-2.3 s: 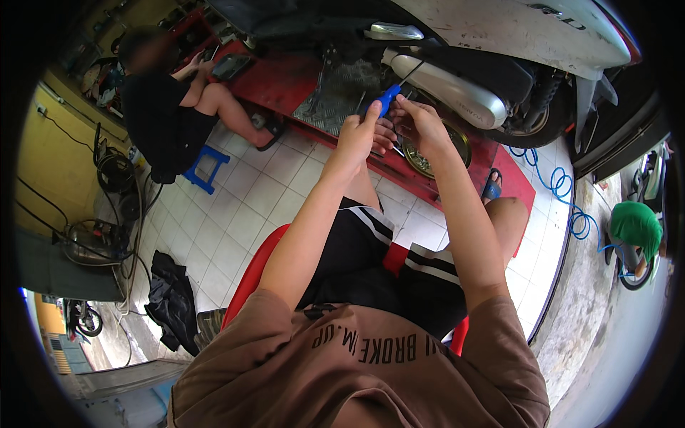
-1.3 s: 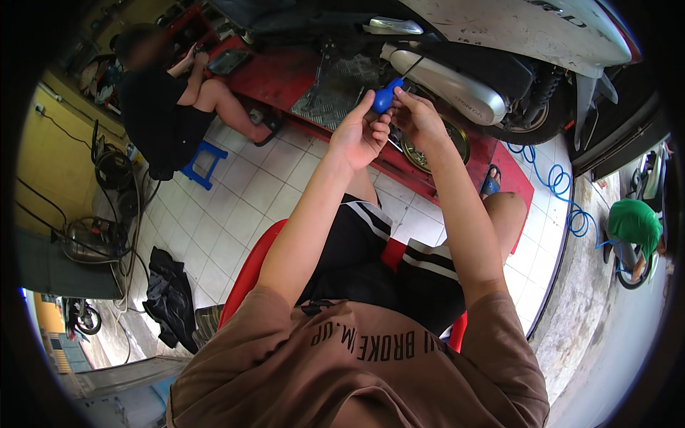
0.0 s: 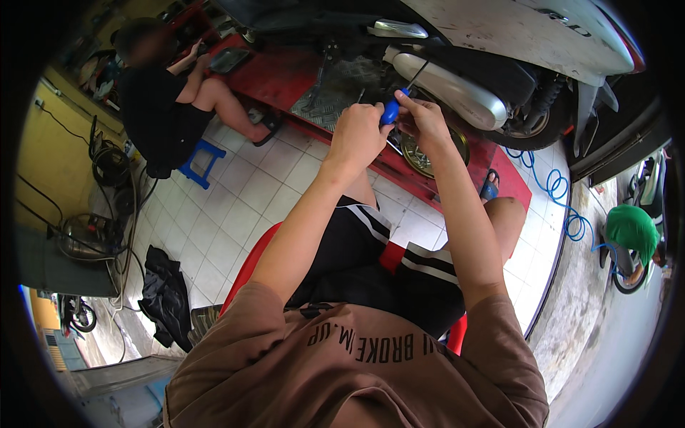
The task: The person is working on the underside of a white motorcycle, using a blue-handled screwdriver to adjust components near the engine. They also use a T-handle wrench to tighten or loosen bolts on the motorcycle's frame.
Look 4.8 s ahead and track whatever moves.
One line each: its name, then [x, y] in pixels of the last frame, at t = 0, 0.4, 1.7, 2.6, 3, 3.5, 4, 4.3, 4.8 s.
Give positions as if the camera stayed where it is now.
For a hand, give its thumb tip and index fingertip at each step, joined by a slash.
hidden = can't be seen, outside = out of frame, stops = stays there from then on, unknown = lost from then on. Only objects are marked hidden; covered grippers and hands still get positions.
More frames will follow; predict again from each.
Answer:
left hand: [390, 124]/[382, 115] [386, 105]/[412, 132] [377, 109]/[399, 124] [390, 117]/[389, 119] [385, 113]/[409, 130] [399, 122]/[385, 122] [395, 113]/[413, 138] [390, 112]/[415, 135] [387, 116]/[411, 124]
right hand: [399, 92]/[398, 104] [409, 89]/[398, 91] stops

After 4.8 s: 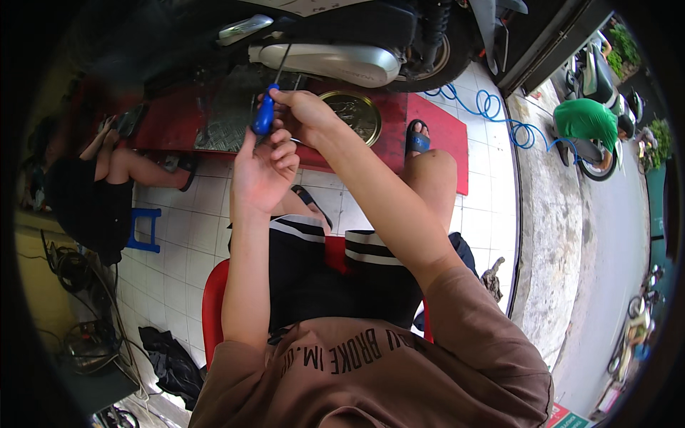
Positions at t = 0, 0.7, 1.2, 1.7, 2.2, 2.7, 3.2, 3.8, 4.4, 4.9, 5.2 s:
blue-handled screwdriver: [271, 96] [267, 96] [270, 103] [276, 100] [264, 96] [270, 99] [272, 101] [293, 108] [365, 105] [391, 105] [394, 110]
left hand: [254, 125]/[278, 123] [242, 116]/[266, 124] [271, 126]/[262, 138] [266, 125]/[294, 136] [255, 118]/[274, 126] [254, 123]/[282, 129] [276, 120]/[282, 143] [305, 148]/[293, 150] [330, 193]/[322, 192] [339, 156]/[344, 153] [341, 154]/[350, 152]
right hand: [272, 90]/[263, 101] [269, 90]/[265, 99] [273, 95]/[272, 103] [276, 88]/[279, 92] [277, 88]/[274, 97] [282, 85]/[273, 91] [276, 91]/[267, 100] [291, 101]/[286, 106] [382, 112]/[366, 96] [409, 114]/[391, 100] [411, 115]/[394, 101]

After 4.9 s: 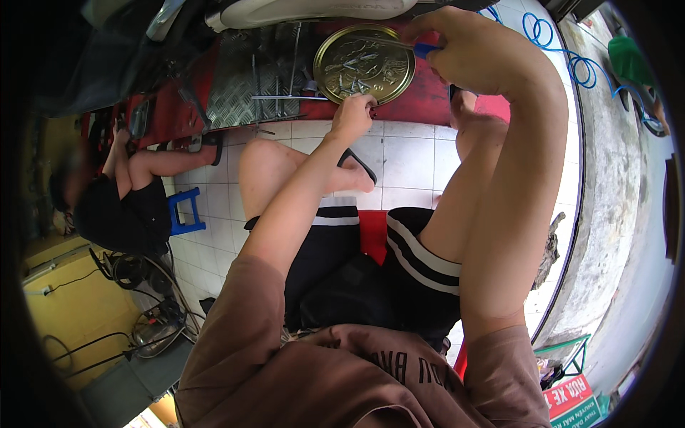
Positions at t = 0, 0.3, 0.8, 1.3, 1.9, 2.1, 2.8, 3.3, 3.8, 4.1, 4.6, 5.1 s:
blue-handled screwdriver: [415, 48] [423, 55] [427, 57] [415, 26] [319, 103] [284, 139] [263, 167] [260, 139] [513, 165] [518, 64] [475, 33] [446, 0]
small metal screw: hidden hidden hidden hidden [243, 116] [222, 144] [183, 181] [150, 150] outside outside hidden hidden
left hand: [368, 107]/[374, 103] [371, 103]/[382, 99] [380, 108]/[378, 100] [367, 106]/[367, 98] [225, 117]/[228, 113] [209, 143]/[211, 138] [174, 189]/[176, 184] [144, 158]/[143, 152] outside outside outside outside
right hand: [448, 61]/[416, 38] [451, 61]/[421, 40] [454, 72]/[423, 48] [415, 71]/[409, 55] [358, 101]/[335, 85] [320, 134]/[290, 124] [289, 169]/[259, 157] [331, 154]/[284, 120] [508, 240]/[498, 222] [499, 132]/[496, 122] [466, 88]/[464, 83] [437, 45]/[423, 38]

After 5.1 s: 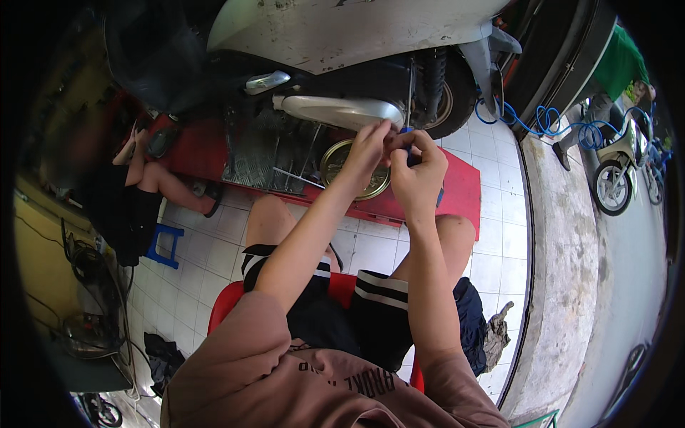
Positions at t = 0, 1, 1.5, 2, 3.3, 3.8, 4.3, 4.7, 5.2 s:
blue-handled screwdriver: [408, 131] [386, 130] [397, 122] [394, 134] [392, 122] [393, 123] [384, 120] [406, 120] [396, 121]
left hand: [385, 117]/[392, 120] [372, 158]/[376, 163] [375, 149]/[397, 165] [399, 167]/[374, 173] [378, 152]/[379, 162] [395, 161]/[388, 169] [384, 154]/[372, 161] [406, 160]/[408, 176] [399, 165]/[386, 172]
right hand: [397, 150]/[392, 147] [399, 127]/[375, 128] [409, 128]/[384, 124] [398, 121]/[386, 136] [404, 118]/[387, 127] [403, 120]/[385, 121] [397, 120]/[385, 130] [417, 120]/[400, 119] [406, 120]/[390, 126]

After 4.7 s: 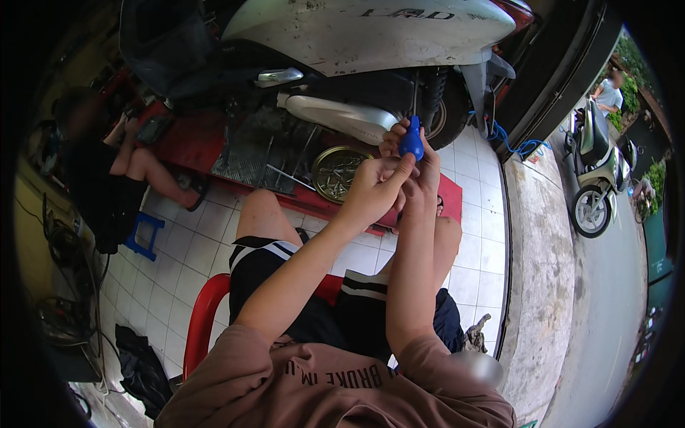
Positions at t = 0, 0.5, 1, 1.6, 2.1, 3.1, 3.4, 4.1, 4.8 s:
blue-handled screwdriver: [413, 125] [403, 127] [408, 128] [407, 133] [399, 126] [408, 123] [408, 134] [415, 126] [411, 125]
left hand: [412, 159]/[411, 175] [404, 164]/[390, 170] [387, 141]/[414, 160] [416, 163]/[392, 163] [399, 159]/[387, 149] [396, 138]/[405, 153] [413, 166]/[397, 154] [416, 145]/[419, 167] [414, 158]/[402, 140]
right hand: [422, 128]/[406, 125] [410, 127]/[394, 132] [421, 127]/[404, 121] [411, 123]/[396, 130] [409, 122]/[391, 124] [419, 124]/[405, 133] [416, 121]/[398, 126] [430, 120]/[408, 113] [423, 122]/[407, 118]

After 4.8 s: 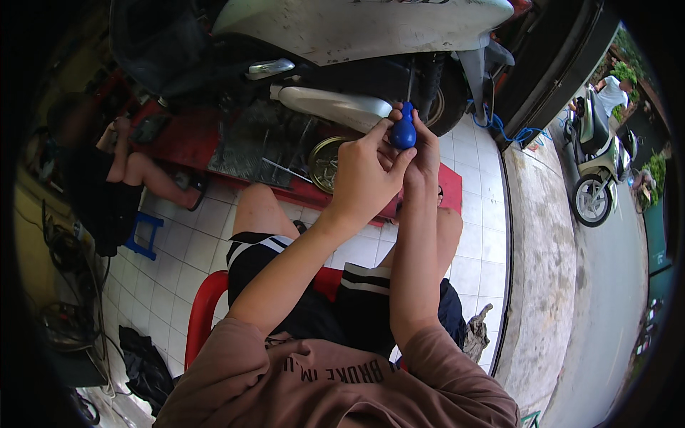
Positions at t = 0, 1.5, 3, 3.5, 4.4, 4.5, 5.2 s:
blue-handled screwdriver: [407, 112] [401, 113] [407, 114] [401, 172] [379, 184] [378, 178] [371, 176]
left hand: [411, 146]/[398, 128] [412, 139]/[405, 157] [413, 146]/[397, 148] [361, 215]/[358, 207] [329, 185]/[330, 182] [328, 185]/[330, 183] [338, 173]/[340, 173]
right hand: [419, 109]/[403, 105] [411, 112]/[394, 112] [418, 107]/[406, 119] [399, 173]/[403, 176] [393, 185]/[393, 187] [390, 181]/[389, 183] [370, 188]/[371, 185]

